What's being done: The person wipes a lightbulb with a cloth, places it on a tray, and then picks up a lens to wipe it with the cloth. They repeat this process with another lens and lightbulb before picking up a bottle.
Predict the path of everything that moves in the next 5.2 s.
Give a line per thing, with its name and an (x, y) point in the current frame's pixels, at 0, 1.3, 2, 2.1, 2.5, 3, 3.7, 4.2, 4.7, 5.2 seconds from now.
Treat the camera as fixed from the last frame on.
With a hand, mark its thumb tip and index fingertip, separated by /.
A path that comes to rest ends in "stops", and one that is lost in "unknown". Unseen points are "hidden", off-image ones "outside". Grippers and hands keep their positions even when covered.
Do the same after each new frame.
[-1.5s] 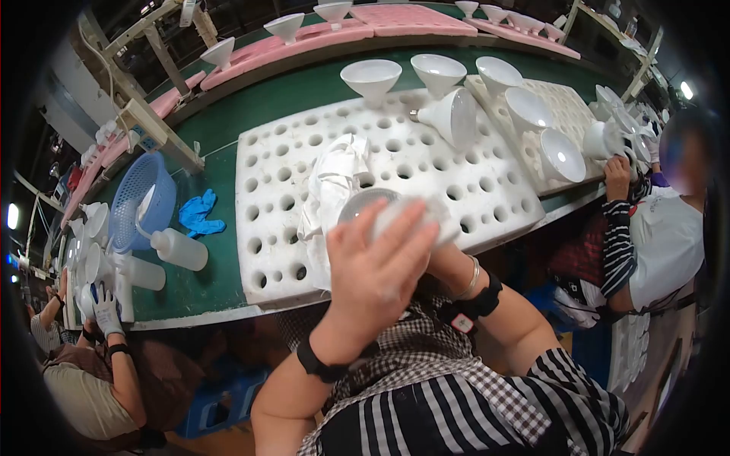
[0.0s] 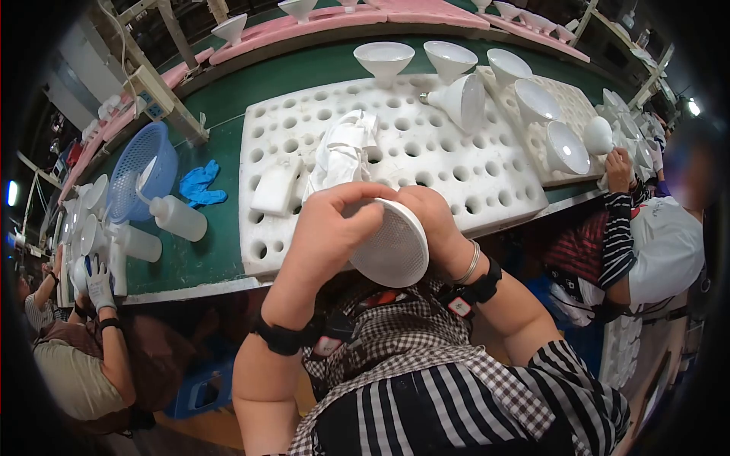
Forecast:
white cone-shaped lightbulb: (389, 241) (387, 184) (400, 225) (407, 228) (389, 183) (392, 185) (408, 199) (398, 174) (399, 212) (408, 198)
small white wiping pad: (276, 187) (430, 192) (391, 155) (413, 154) (445, 187) (446, 195) (373, 143) (444, 195) (383, 155) (267, 182)
left hand: (377, 215)/(385, 198) (413, 239)/(434, 208) (369, 173)/(371, 150) (384, 172)/(390, 147) (417, 223)/(438, 197) (429, 240)/(449, 211) (369, 181)/(374, 156) (434, 241)/(459, 214) (369, 168)/(373, 156) (363, 209)/(354, 173)
right hand: (387, 221)/(387, 209) (396, 191)/(388, 175) (389, 213)/(383, 194) (388, 228)/(382, 207) (407, 198)/(393, 192) (395, 225)/(385, 194) (390, 214)/(388, 171) (397, 215)/(388, 182) (389, 217)/(386, 192) (390, 215)/(388, 165)

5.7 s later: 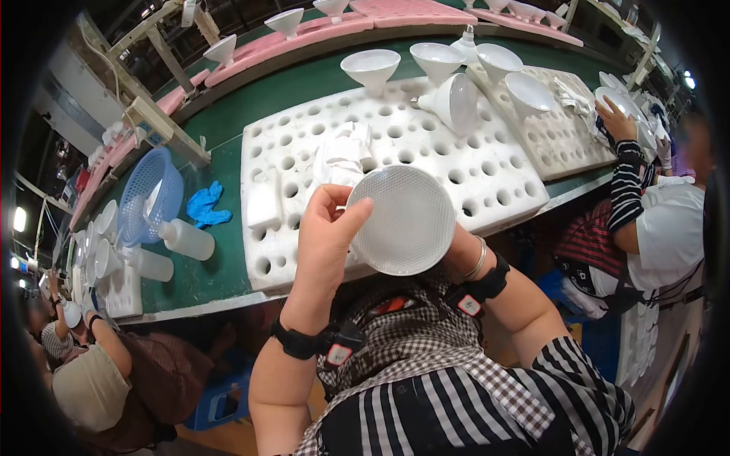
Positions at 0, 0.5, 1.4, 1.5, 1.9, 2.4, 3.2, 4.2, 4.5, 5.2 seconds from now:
white cone-shaped lightbulb: (401, 220) (406, 225) (382, 221) (379, 223) (379, 223) (381, 217) (384, 204) (384, 207) (377, 203) (372, 197)
small white wiping pad: (263, 202) (263, 202) (263, 202) (263, 202) (263, 202) (263, 202) (263, 202) (357, 174) (346, 157) (335, 178)
left hand: (365, 202)/(358, 192) (347, 195)/(360, 192) (394, 245)/(345, 173) (388, 245)/(345, 174) (375, 236)/(353, 176) (376, 249)/(366, 178) (366, 244)/(362, 187) (352, 213)/(372, 183) (343, 200)/(353, 174) (323, 218)/(340, 194)
right hand: (385, 237)/(377, 192) (400, 222)/(376, 201) (404, 203)/(407, 200) (404, 204)/(405, 198) (395, 219)/(391, 208) (392, 215)/(396, 204) (399, 248)/(391, 247) (378, 242)/(382, 236) (374, 254)/(372, 242) (385, 237)/(390, 237)

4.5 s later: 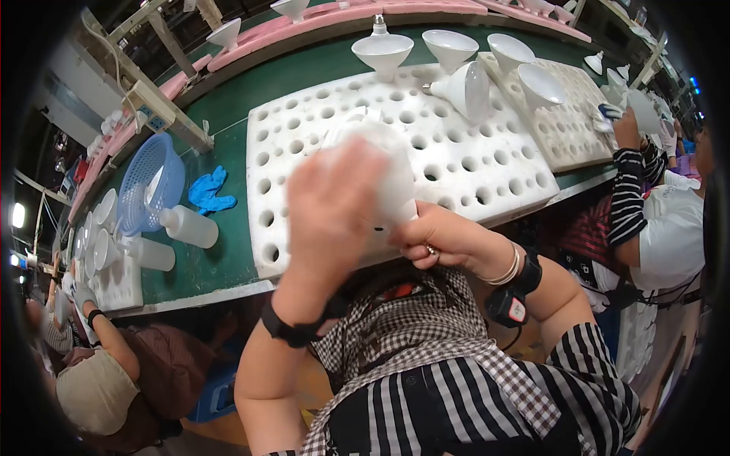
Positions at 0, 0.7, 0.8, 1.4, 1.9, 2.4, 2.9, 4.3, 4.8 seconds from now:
white cone-shaped lightbulb: (394, 188) (389, 182) (376, 184) (379, 181) (381, 175) (397, 187) (381, 178) (392, 181) (405, 159)
small white wiping pad: (367, 139) (353, 161) (294, 148) (345, 156) (352, 165) (375, 191) (367, 191) (357, 176) (272, 188)
left hand: (362, 185)/(373, 157) (338, 203)/(357, 178) (284, 174)/(287, 145) (347, 189)/(356, 158) (349, 207)/(359, 175) (362, 218)/(377, 188) (359, 226)/(376, 197) (356, 216)/(359, 177) (279, 217)/(265, 194)
right hand: (391, 241)/(388, 229) (402, 224)/(408, 224) (404, 222)/(408, 226) (401, 220)/(416, 191) (403, 218)/(424, 206) (413, 188)/(433, 178) (407, 182)/(423, 172) (416, 199)/(420, 172) (436, 174)/(448, 150)

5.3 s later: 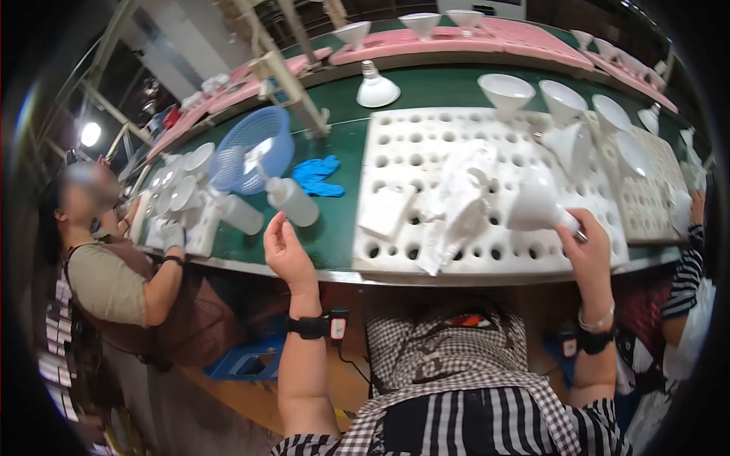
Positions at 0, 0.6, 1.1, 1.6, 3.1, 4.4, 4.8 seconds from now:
white cone-shaped lightbulb: (538, 204) (540, 206) (542, 208) (540, 209) (512, 224) (477, 209) (503, 229)
small white wiping pad: (387, 210) (387, 210) (387, 210) (387, 210) (488, 196) (445, 234) (451, 235)
translucent squeeze bottle: (293, 202) (289, 200) (360, 264) (362, 261) (303, 216) stops
left hand: (286, 223)/(281, 213) (312, 206)/(280, 197) (370, 281)/(358, 254) (372, 278)/(362, 254) (489, 228)/(502, 204) (447, 194)/(444, 177) (458, 206)/(458, 193)
right hand: (560, 228)/(567, 217) (551, 236)/(558, 224) (546, 237)/(556, 224) (545, 238)/(558, 214) (524, 254)/(533, 232) (503, 276)/(537, 187) (531, 255)/(526, 191)

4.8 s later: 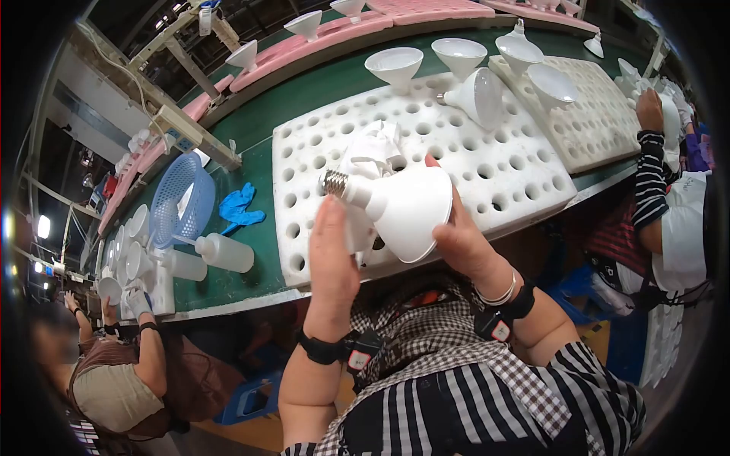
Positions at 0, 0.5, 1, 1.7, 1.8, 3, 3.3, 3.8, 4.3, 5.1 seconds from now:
white cone-shaped lightbulb: (404, 210) (416, 240) (418, 242) (428, 223) (417, 225) (418, 228) (428, 224) (429, 226) (415, 270) (422, 226)
small white wiping pad: (355, 231) (301, 188) (320, 216) (364, 198) (352, 190) (326, 206) (334, 203) (359, 175) (391, 234) (304, 190)
left hand: (346, 203)/(350, 188) (301, 206)/(298, 180) (343, 219)/(337, 194) (371, 232)/(379, 207) (356, 225)/(363, 199) (345, 199)/(340, 188) (316, 201)/(324, 181) (364, 218)/(367, 188) (378, 239)/(393, 226) (325, 217)/(308, 183)
right hand: (432, 231)/(427, 161) (460, 203)/(404, 204) (440, 280)/(436, 184) (422, 246)/(442, 175) (421, 247)/(442, 176) (435, 278)/(443, 173) (467, 227)/(446, 176) (453, 231)/(443, 177) (456, 282)/(413, 198) (464, 208)/(424, 177)

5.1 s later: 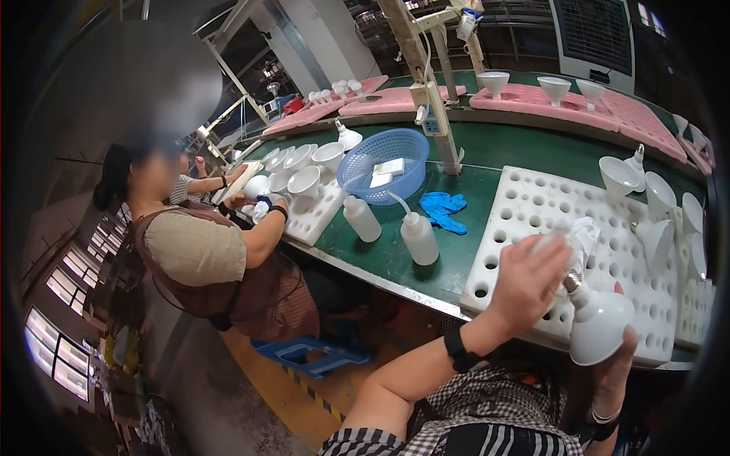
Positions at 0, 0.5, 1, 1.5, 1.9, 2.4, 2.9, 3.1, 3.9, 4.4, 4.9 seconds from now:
white cone-shaped lightbulb: (598, 320) (593, 309) (599, 313) (596, 314) (600, 319) (590, 331) (600, 324) (598, 336) (600, 312) (595, 324) (610, 320)
small white wiping pad: (552, 244) (541, 279) (551, 302) (570, 252) (589, 275) (559, 268) (590, 258) (589, 264) (605, 318) (531, 232) hidden
crumpled white cloth: (582, 239) (582, 239) (582, 239) (582, 239) (582, 239) (582, 239) (582, 239) (582, 239) (582, 239) (582, 239) (556, 267)
left hand: (555, 274)/(564, 243) (560, 279)/(559, 264) (568, 278)/(565, 263) (557, 276)/(573, 261) (575, 304)/(591, 289) (573, 282)/(570, 261) (581, 273)/(586, 241) (580, 272)/(588, 254) (586, 343)/(606, 331) (535, 246)/(533, 214) (538, 263)/(549, 250)
right hand: (632, 323)/(614, 286) (587, 343)/(619, 281) (585, 368)/(629, 279) (597, 342)/(618, 286) (629, 320)/(604, 294) (631, 316)/(581, 305) (637, 330)/(609, 290) (642, 324)/(591, 301) (631, 311)/(595, 296) (633, 321)/(607, 297) (648, 317)/(624, 293)

